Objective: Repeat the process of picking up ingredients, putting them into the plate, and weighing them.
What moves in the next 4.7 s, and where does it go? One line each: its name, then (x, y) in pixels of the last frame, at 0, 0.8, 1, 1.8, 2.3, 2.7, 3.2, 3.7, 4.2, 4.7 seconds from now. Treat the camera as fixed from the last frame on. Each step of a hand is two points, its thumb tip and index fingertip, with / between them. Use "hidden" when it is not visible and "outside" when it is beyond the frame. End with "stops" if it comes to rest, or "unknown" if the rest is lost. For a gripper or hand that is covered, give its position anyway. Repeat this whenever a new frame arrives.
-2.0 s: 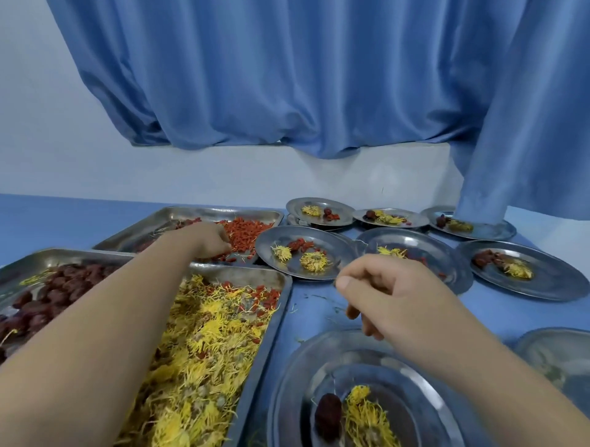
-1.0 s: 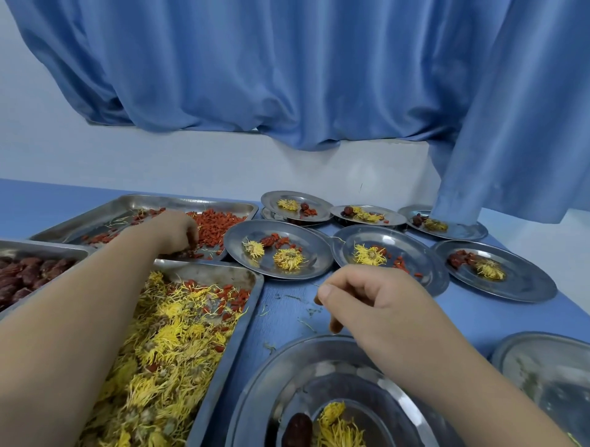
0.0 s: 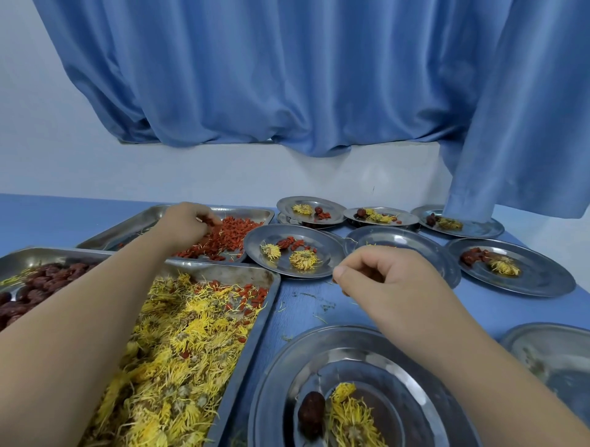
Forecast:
pinch of red goji berries: (210, 224) (297, 262) (366, 316) (438, 391) (422, 395) (455, 403) outside stops
left hand: (205, 228)/(219, 226) (296, 270)/(315, 262) (365, 322)/(395, 313) (413, 375)/(446, 379) (404, 375)/(433, 369) (418, 379)/(455, 367) (415, 387)/(430, 347) (435, 425)/(449, 429) (388, 381)/(453, 410) (419, 407)/outside
right hand: (334, 265)/(339, 290) (413, 220)/(413, 258) (476, 334)/(488, 383) outside outside outside outside outside outside outside

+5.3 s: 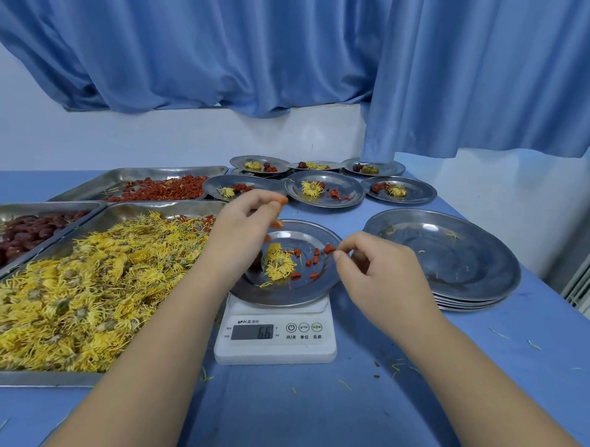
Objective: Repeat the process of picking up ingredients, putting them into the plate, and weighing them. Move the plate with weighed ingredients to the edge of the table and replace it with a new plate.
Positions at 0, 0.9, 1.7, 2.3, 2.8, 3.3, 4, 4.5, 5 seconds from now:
round steel plate: (286, 264) (316, 218) (398, 172) (398, 184) (390, 184) (397, 188) stops
round steel plate: (443, 254) (443, 254) (443, 254) (443, 254) (443, 254) (443, 254) (450, 246) (384, 214) (288, 262)
left hand: (272, 199)/(287, 197) (211, 183)/(235, 185) (215, 183)/(257, 176) (213, 179)/(256, 172) (219, 180)/(258, 174) (237, 184)/(271, 180) (231, 186)/(262, 184) (218, 191)/(241, 184) (180, 186)/(192, 174)
right hand: (337, 251)/(336, 259) (377, 218)/(387, 213) (430, 176)/(430, 168) (417, 173)/(410, 185) (407, 174)/(408, 175) (380, 260)/(391, 263) (407, 257)/(399, 244) (413, 247)/(407, 243) (335, 299)/(323, 305)

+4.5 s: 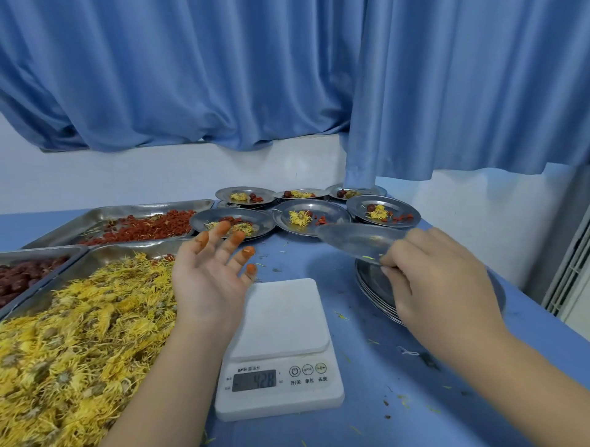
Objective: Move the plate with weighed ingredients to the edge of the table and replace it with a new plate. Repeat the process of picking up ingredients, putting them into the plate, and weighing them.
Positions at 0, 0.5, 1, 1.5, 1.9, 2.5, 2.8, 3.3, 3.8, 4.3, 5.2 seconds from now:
round steel plate: (376, 244) (287, 300) stops
left hand: (211, 234)/(234, 224) (172, 232)/(184, 218) (185, 232)/(198, 220) (197, 231)/(208, 220) (196, 230)/(207, 220) (203, 230)/(212, 220) (240, 228)/(250, 222) (165, 262)/(173, 257) (152, 339)/(165, 303) (131, 295)/(124, 296) (118, 316)/(134, 290)
right hand: (408, 277)/(402, 274) (337, 336)/(327, 344) (309, 344)/(317, 345) (324, 354)/(353, 362) (321, 414)/(305, 361) (304, 392)/(321, 384) (301, 381)/(343, 393) (294, 343)/(337, 372) (291, 352)/(341, 378) (296, 350)/(343, 374) (287, 350)/(331, 374)

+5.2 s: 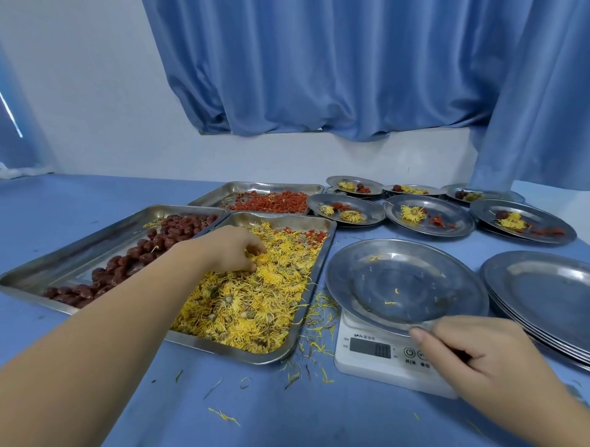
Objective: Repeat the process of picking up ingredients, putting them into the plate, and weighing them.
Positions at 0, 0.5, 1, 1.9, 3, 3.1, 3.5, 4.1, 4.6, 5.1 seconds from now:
yellow dried chrysanthemum: (257, 253) (255, 235) (249, 238) (375, 253) (374, 297) stops
left hand: (256, 267)/(266, 250) (264, 230)/(258, 237) (254, 223)/(253, 232) (373, 250)/(374, 248) (236, 235)/(253, 237) (240, 250)/(252, 244) (243, 255)/(245, 248) (277, 228)/(269, 234) (286, 222)/(258, 240) (278, 242)/(274, 241)
right hand: (419, 327)/(458, 363) (420, 331)/(461, 366) (421, 333)/(466, 367) (425, 330)/(473, 364) (425, 326)/(470, 364) (426, 325)/(470, 363) (422, 329)/(466, 364) (426, 329)/(475, 365) stops

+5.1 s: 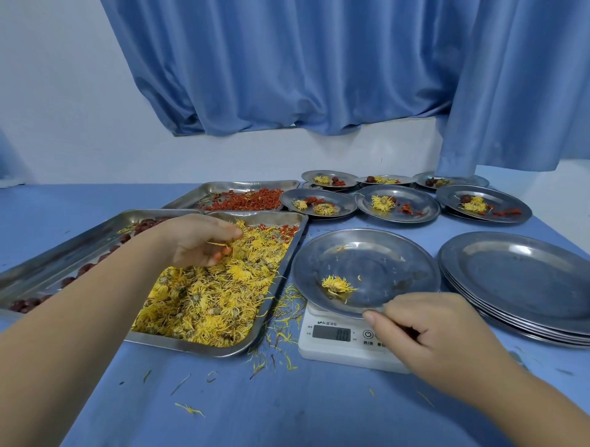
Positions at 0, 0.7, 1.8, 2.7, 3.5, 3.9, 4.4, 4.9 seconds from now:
yellow dried chrysanthemum: hidden (235, 224) (240, 223) (366, 262) (349, 259) stops
dark red date: hidden hidden hidden hidden hidden hidden (139, 242) (289, 234)
left hand: (243, 238)/(241, 237) (227, 223)/(233, 220) (229, 221)/(244, 212) (358, 255)/(365, 254) (207, 222)/(216, 226) (110, 263)/(128, 256) (137, 243)/(142, 233) (287, 238)/(300, 226)
right hand: (373, 310)/(415, 339) (372, 312)/(415, 339) (371, 314)/(414, 341) (397, 288)/(447, 319) (237, 289)/(265, 316) (231, 309)/(261, 327) (257, 291)/(294, 322) (382, 216)/(369, 245)

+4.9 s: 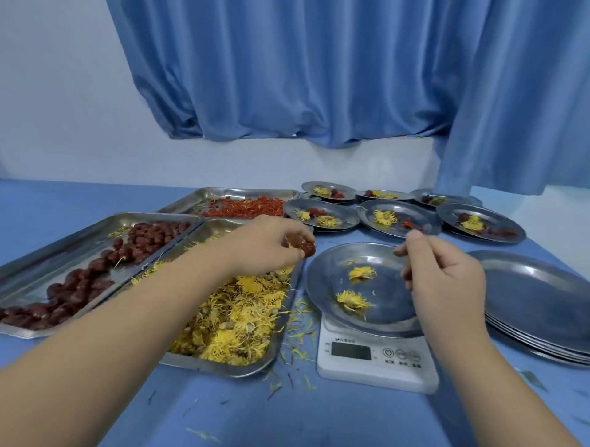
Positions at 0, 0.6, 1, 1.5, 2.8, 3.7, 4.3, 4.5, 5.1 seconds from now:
dark red date: (305, 246) (338, 287) (338, 287) (338, 287) (338, 287) (338, 287) (338, 287) (338, 287) hidden
pinch of red goji berries: hidden hidden hidden hidden (264, 206) (321, 202) (411, 290) stops
left hand: (305, 250)/(316, 239) (322, 256)/(333, 252) (256, 202)/(263, 199) (261, 211)/(262, 207) (258, 213)/(264, 209) (318, 204)/(321, 200) (406, 259)/(419, 253) (409, 263)/(418, 253) (377, 270)/(395, 259)
right hand: (411, 233)/(395, 262) (410, 232)/(399, 239) (380, 183)/(371, 193) (382, 201)/(371, 205) (386, 203)/(380, 210) (406, 170)/(401, 178) (453, 167)/(449, 182) (474, 238)/(471, 252) (440, 294)/(440, 306)

